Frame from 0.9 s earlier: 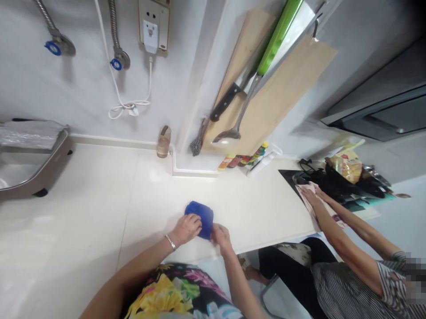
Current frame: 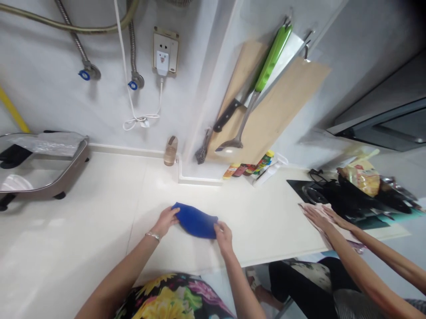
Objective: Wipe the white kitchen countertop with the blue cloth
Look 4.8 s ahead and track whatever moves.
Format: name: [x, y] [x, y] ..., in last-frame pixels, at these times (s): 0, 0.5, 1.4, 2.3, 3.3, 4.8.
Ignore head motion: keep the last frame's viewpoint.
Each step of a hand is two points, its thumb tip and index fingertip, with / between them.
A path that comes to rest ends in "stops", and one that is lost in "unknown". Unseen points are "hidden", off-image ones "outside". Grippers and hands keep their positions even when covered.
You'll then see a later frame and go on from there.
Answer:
blue cloth: [195, 222] [194, 227] [203, 224] [232, 193] [225, 225] [116, 263]
left hand: [182, 207]/[180, 208] [167, 226]/[167, 224] [218, 242]/[227, 233] [247, 202]/[250, 196] [243, 241]/[247, 232] [138, 246]/[128, 233]
right hand: [216, 224]/[215, 223] [230, 236]/[232, 232] [249, 242]/[252, 235] [250, 239]/[252, 231] [268, 244]/[259, 237] [265, 247]/[265, 238]

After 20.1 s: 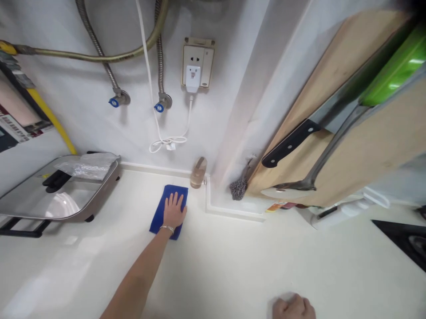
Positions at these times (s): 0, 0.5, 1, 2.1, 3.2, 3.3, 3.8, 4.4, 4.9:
blue cloth: [170, 211] [175, 196] [173, 228] [233, 229] [232, 232] [232, 230] [258, 233] [321, 256] [317, 240]
left hand: [185, 206]/[183, 195] [189, 193]/[185, 182] [191, 230]/[192, 213] [238, 243]/[248, 234] [150, 244]/[147, 231] [149, 243]/[146, 231] [152, 240]/[146, 229] stops

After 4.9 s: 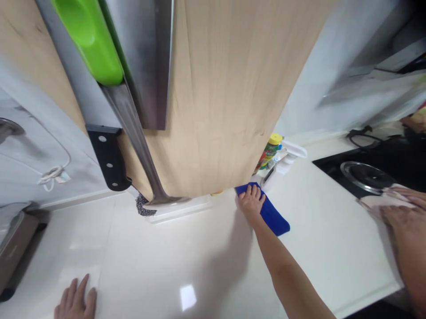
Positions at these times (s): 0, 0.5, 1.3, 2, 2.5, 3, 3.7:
blue cloth: [264, 208] [249, 209] [248, 244] [243, 212] [236, 251] [241, 250] [239, 232]
right hand: [245, 193]/[251, 185] [230, 196]/[236, 188] [235, 233]/[227, 218] [230, 203]/[228, 191] [225, 240]/[220, 223] [228, 239]/[226, 221] [228, 224]/[222, 209]

